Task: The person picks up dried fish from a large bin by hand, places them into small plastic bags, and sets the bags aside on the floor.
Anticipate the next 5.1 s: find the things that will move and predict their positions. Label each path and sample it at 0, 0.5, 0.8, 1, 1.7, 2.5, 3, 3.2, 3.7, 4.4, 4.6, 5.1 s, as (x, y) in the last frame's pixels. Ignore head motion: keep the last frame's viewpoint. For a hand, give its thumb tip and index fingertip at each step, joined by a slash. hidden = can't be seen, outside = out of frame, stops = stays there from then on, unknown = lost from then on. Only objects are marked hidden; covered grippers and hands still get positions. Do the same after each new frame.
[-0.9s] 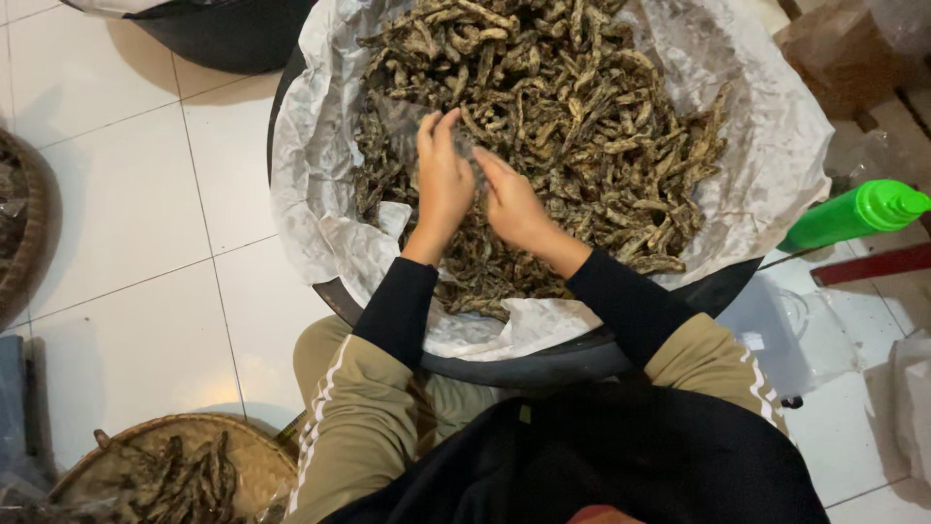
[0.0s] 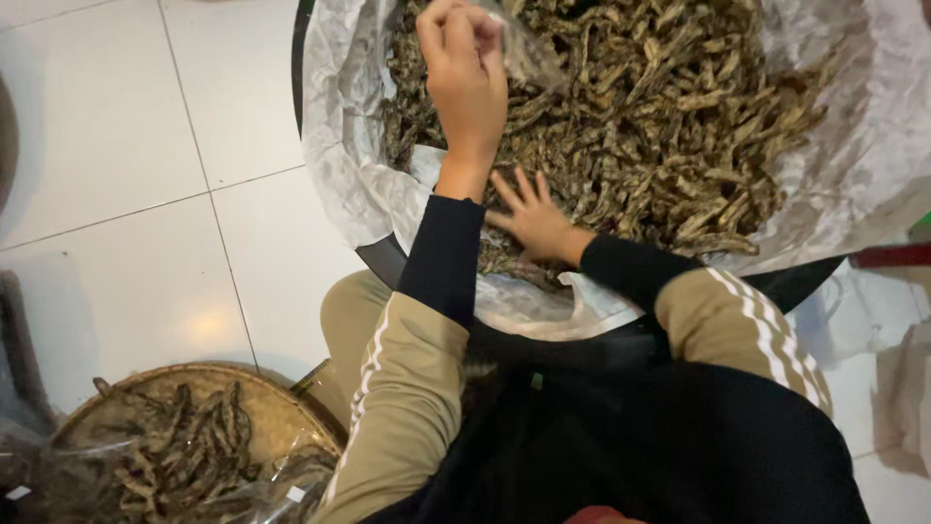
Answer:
small clear plastic bag: (527, 55) (550, 46) (508, 64) (531, 72) (584, 106) (563, 166) (554, 177) (550, 157) (560, 155) (563, 132) (556, 125) (551, 83)
handful of dried fish: hidden hidden hidden hidden (785, 17) (645, 69) (590, 89) (589, 87) (580, 105) (569, 117) (562, 116) (552, 79)
left hand: (493, 30)/(484, 16) (521, 58)/(543, 47) (518, 70)/(553, 26) (525, 75)/(554, 48) (536, 88)/(573, 53) (566, 119)/(579, 99) (567, 120)/(572, 106) (555, 113)/(557, 86) (571, 118)/(570, 85) (551, 122)/(564, 81) (544, 122)/(557, 75) (536, 101)/(543, 49)
right hand: (520, 259)/(483, 205) (535, 269)/(496, 227) (536, 255)/(500, 230) (538, 253)/(502, 223) (702, 34)/outside (599, 66)/(666, 25) (566, 110)/(592, 51) (572, 115)/(589, 48) (574, 116)/(591, 82) (592, 95)/(596, 67) (629, 66)/(641, 49) (604, 79)/(611, 62)

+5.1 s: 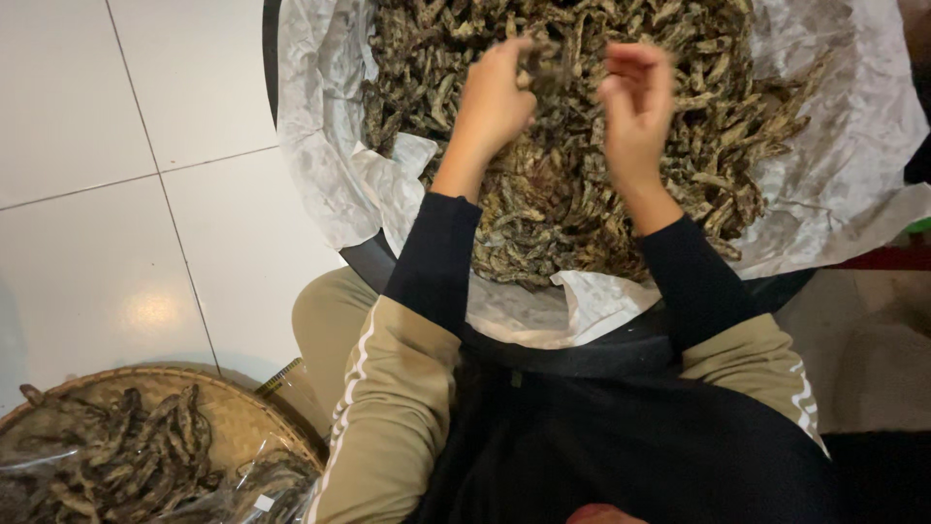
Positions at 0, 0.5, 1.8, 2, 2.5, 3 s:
small clear plastic bag: (541, 84) (542, 63) (569, 96) (579, 116) (553, 125) (510, 75)
handful of dried fish: (543, 80) (542, 60) hidden hidden hidden hidden
handful of dried fish: hidden hidden (686, 16) (639, 46) (568, 95) hidden
left hand: (526, 102)/(534, 48) (508, 87)/(516, 26) (540, 108)/(555, 50) (563, 122)/(577, 68) (539, 108)/(545, 60) (495, 81)/(494, 24)
right hand: (596, 84)/(605, 67) (493, 252)/(483, 208) (652, 37)/outside (624, 49)/(675, 8) (566, 96)/(570, 73) (509, 203)/(497, 181)

